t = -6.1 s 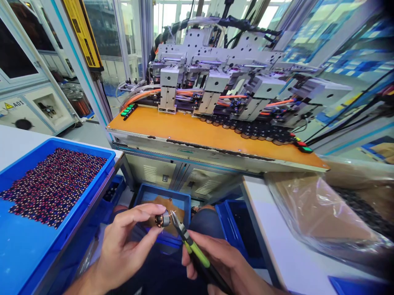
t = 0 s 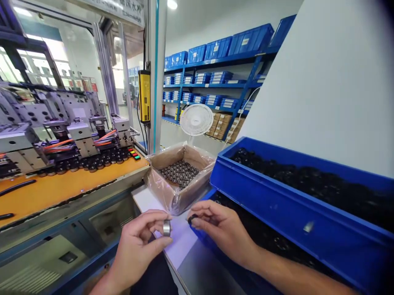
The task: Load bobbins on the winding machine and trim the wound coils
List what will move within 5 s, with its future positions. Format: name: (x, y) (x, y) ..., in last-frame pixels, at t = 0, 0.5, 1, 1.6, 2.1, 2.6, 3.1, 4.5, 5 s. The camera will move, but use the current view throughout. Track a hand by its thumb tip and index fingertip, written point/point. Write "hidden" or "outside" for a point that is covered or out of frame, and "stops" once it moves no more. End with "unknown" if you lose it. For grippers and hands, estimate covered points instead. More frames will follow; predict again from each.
silver metal stator core: (167, 228) (184, 231) (186, 233) (185, 238) (184, 245) (184, 245) (184, 245) (166, 245) (164, 235)
black plastic bobbin cap: (193, 221) (198, 235) (195, 236) (190, 238) (190, 245) (189, 245) (189, 247) (164, 244) (160, 236)
left hand: (172, 237)/(170, 220) (190, 242)/(186, 222) (194, 247)/(190, 224) (194, 251)/(188, 229) (195, 260)/(189, 235) (193, 257)/(188, 234) (194, 260)/(189, 233) (182, 262)/(171, 235) (174, 245)/(171, 229)
right hand: (190, 216)/(188, 212) (200, 231)/(199, 230) (199, 233)/(198, 232) (198, 244)/(191, 233) (197, 249)/(190, 235) (195, 250)/(189, 237) (195, 253)/(189, 238) unknown

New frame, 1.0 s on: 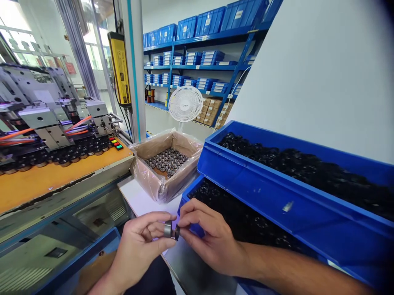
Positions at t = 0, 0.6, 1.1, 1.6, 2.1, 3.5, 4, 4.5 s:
silver metal stator core: (168, 229) (166, 235) (165, 243) (165, 242) (165, 243) (147, 244) (143, 234) (136, 232)
black plastic bobbin cap: (177, 232) (172, 235) (171, 243) (170, 243) (170, 245) (144, 243) (139, 235) (132, 233)
left hand: (176, 243)/(172, 219) (175, 247)/(170, 224) (176, 257)/(171, 231) (174, 255)/(170, 230) (175, 259)/(171, 230) (163, 260)/(152, 233) (152, 246)/(153, 225) (147, 249)/(142, 221)
right hand: (181, 228)/(179, 228) (180, 240)/(172, 230) (178, 247)/(170, 233) (176, 247)/(169, 235) (177, 250)/(169, 236) unknown

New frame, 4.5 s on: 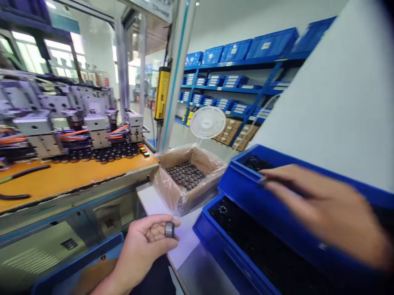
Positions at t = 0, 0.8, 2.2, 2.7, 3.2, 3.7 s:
silver metal stator core: (170, 229) (198, 243) (209, 249) (210, 251) (213, 248) (210, 247)
left hand: (181, 246)/(175, 221) (207, 260)/(203, 234) (212, 262)/(203, 232) (210, 261)/(212, 244) (206, 257)/(210, 233) (219, 261)/(208, 234)

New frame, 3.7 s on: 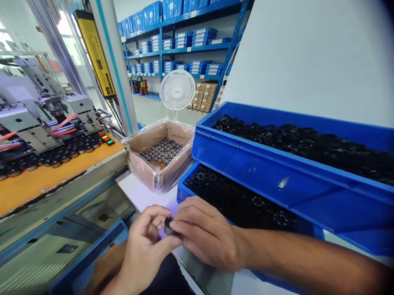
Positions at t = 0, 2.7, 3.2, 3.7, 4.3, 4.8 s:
silver metal stator core: hidden hidden hidden (156, 187) (141, 239) (149, 240)

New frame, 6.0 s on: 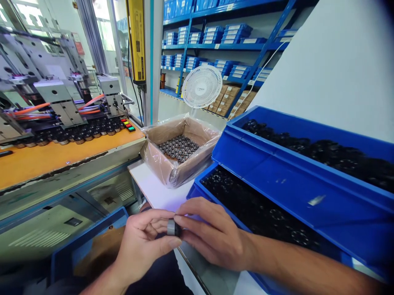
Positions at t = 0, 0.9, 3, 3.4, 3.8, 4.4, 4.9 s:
silver metal stator core: (171, 227) (172, 228) (148, 219) (147, 214) (179, 232) (176, 229) (176, 232)
black plastic bobbin cap: (177, 229) (178, 231) (144, 220) (143, 214) hidden hidden hidden
black plastic bobbin cap: hidden hidden hidden (245, 165) (187, 232) (185, 230) (183, 234)
left hand: (182, 245)/(178, 217) (183, 246)/(178, 218) (158, 232)/(151, 212) (156, 226)/(150, 204) (189, 251)/(186, 224) (186, 248)/(182, 220) (189, 250)/(184, 222)

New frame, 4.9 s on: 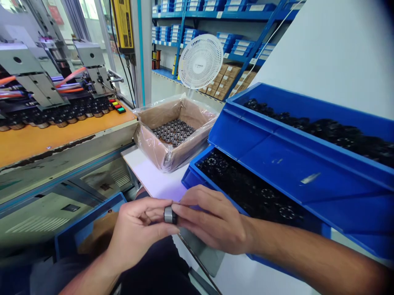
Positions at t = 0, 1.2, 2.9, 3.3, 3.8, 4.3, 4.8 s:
silver metal stator core: (168, 215) (179, 205) hidden hidden hidden hidden hidden
black plastic bobbin cap: (175, 216) (180, 200) hidden hidden hidden hidden hidden
silver metal stator core: hidden hidden hidden hidden hidden (164, 169) (152, 212)
left hand: (181, 231)/(176, 205) (177, 212)/(178, 196) (131, 121)/(127, 116) (168, 138)/(167, 134) unknown
right hand: (180, 224)/(175, 211) (189, 207)/(183, 199) (213, 179)/(202, 177) (220, 179)/(211, 182) unknown

